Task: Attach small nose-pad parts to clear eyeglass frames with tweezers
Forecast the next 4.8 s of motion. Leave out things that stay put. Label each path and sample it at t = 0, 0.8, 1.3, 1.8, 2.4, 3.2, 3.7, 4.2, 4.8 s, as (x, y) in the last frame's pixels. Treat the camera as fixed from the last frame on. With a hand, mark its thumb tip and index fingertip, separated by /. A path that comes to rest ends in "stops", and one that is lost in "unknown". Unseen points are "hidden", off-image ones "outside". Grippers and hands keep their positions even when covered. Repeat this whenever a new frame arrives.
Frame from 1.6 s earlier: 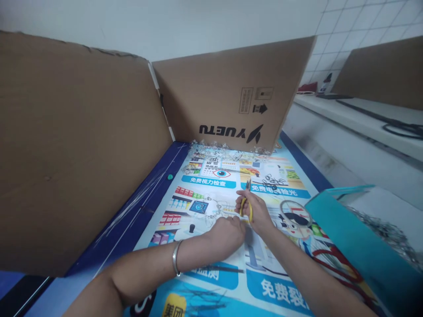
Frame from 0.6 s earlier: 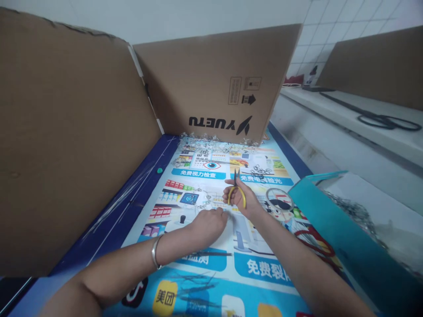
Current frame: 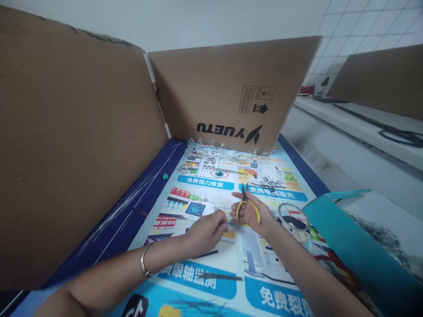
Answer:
yellow-handled pliers: (245, 200) (223, 207) (222, 208) (225, 205) (221, 201) (219, 207) stops
clear eyeglass frame with thin wire parts: (223, 218) (212, 213) (212, 215) (212, 212) (208, 215) (206, 220) stops
left hand: (223, 225)/(224, 228) (206, 203)/(208, 204) (207, 205)/(208, 208) (209, 204)/(209, 202) (205, 198)/(205, 201) (206, 201)/(205, 206) (206, 201)/(204, 206) (206, 202)/(206, 206) (207, 207)/(206, 208)
right hand: (246, 193)/(234, 196) (223, 215)/(221, 209) (221, 215)/(219, 214) (226, 210)/(225, 209) (225, 206)/(225, 201) (224, 211)/(223, 205) stops

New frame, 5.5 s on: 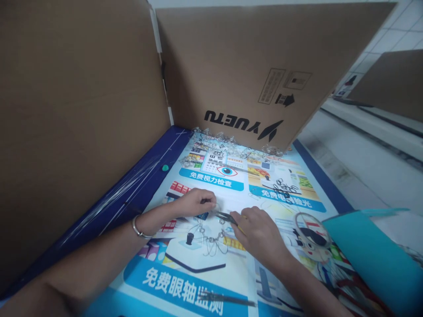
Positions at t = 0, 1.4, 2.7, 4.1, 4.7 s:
right hand: (236, 223)/(233, 215) (235, 225)/(236, 222) (235, 226)/(236, 227) stops

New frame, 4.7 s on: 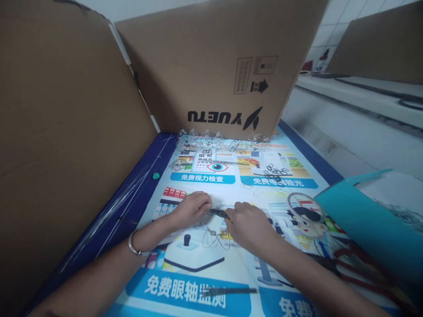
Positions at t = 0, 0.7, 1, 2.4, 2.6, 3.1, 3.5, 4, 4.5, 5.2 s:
yellow-handled pliers: (221, 213) (222, 214) (221, 215) (222, 214) (223, 214) (223, 215) (232, 216) (236, 219) (236, 220) (231, 216)
right hand: (229, 217)/(231, 220) (229, 220)/(231, 222) (229, 220)/(231, 223) (230, 219)/(232, 221) (229, 219)/(231, 221) (232, 222)/(233, 226) (239, 219)/(243, 222) (244, 221)/(247, 224) (247, 222)/(248, 226) (244, 221)/(244, 225)

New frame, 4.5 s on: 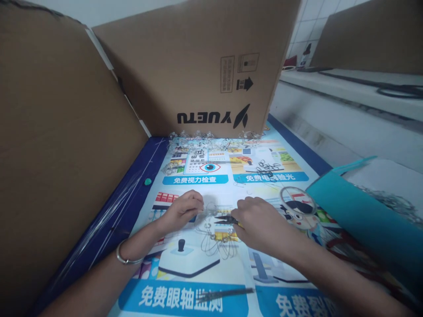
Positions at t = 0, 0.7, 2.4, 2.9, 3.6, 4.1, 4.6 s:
yellow-handled pliers: (229, 220) (224, 217) (218, 217) stops
clear eyeglass frame with thin wire parts: (214, 225) (213, 230) (208, 234) stops
right hand: (239, 221)/(241, 225) (237, 221)/(238, 224) (228, 221)/(227, 221) (233, 225)/(230, 227) (232, 224)/(230, 227) (232, 225)/(231, 227) (232, 223)/(231, 223)

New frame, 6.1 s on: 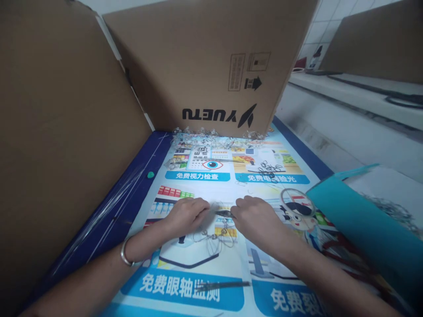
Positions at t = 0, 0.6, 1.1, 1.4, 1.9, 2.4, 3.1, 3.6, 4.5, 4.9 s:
clear eyeglass frame with thin wire parts: (213, 229) (211, 230) (210, 230) (210, 229) (210, 226) (211, 230) (211, 230) (210, 228) (205, 224) (206, 225)
right hand: (240, 216)/(240, 221) (239, 219)/(238, 224) (235, 219)/(235, 224) (237, 218)/(238, 222) (238, 214)/(239, 218) (240, 217)/(240, 223) (241, 218)/(239, 224) (235, 215)/(236, 220) (229, 214)/(229, 215) (230, 215)/(230, 218)

